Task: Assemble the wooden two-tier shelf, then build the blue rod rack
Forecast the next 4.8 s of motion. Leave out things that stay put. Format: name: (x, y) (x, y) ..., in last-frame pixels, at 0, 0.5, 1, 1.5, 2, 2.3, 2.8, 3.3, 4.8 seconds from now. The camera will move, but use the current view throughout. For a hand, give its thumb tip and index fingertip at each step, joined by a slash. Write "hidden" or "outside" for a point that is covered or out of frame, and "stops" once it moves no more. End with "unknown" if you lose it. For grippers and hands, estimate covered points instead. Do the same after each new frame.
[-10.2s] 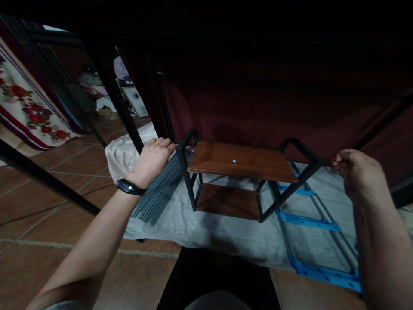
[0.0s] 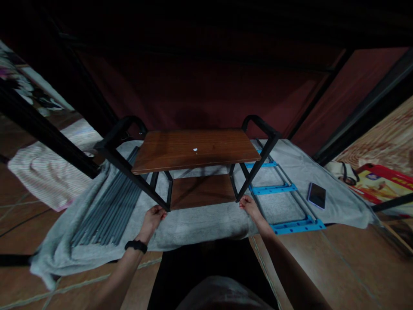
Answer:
left hand: (169, 209)/(166, 210) (168, 210)/(165, 211) (167, 210)/(165, 210) (155, 196)/(153, 195) (132, 140)/(132, 138) (139, 134)/(139, 136) (135, 149)/(135, 146) (122, 166)/(125, 166) (93, 153)/(117, 140)
right hand: (239, 199)/(242, 203) (239, 199)/(242, 203) (240, 200)/(241, 203) (243, 196)/(243, 198) (261, 166)/(260, 166) (260, 149)/(260, 150) (267, 151)/(263, 153) (269, 156)/(263, 157) (278, 134)/(267, 139)

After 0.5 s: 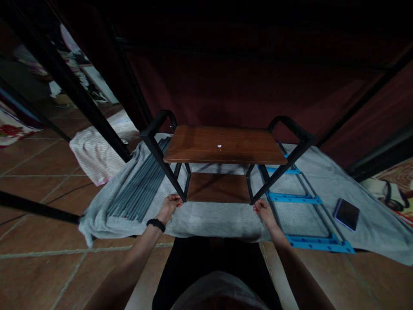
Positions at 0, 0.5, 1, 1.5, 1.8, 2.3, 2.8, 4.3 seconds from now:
left hand: (184, 199)/(181, 200) (184, 199)/(182, 199) (175, 184)/(174, 184) (163, 130)/(163, 129) (170, 126)/(169, 128) (166, 139)/(165, 137) (156, 153)/(158, 153) (137, 138)/(154, 129)
right hand: (254, 201)/(256, 205) (254, 202)/(255, 205) (258, 199)/(258, 200) (284, 170)/(282, 170) (286, 152)/(285, 153) (295, 155)/(290, 156) (296, 160)/(289, 160) (311, 137)/(296, 142)

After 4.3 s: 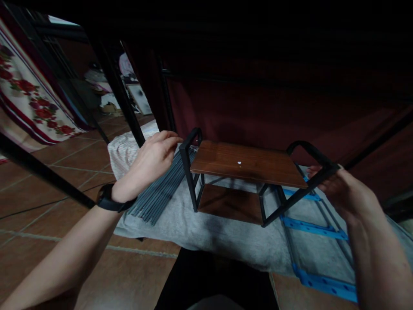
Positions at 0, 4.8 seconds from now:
left hand: (174, 149)/(187, 143) (190, 132)/(195, 136)
right hand: (333, 165)/(318, 167) (317, 150)/(309, 150)

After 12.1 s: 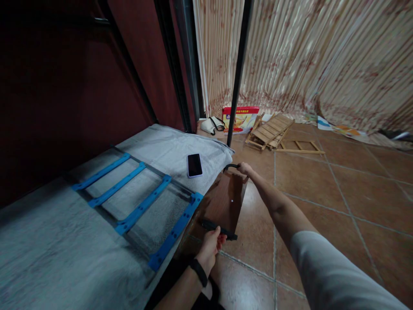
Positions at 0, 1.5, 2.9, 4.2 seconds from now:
left hand: (221, 226)/(222, 234) (217, 228)/(218, 233) (218, 236)/(215, 239) (222, 232)/(218, 229)
right hand: (238, 169)/(238, 170) (236, 172)/(234, 168) (237, 172)/(236, 167) (242, 171)/(241, 161)

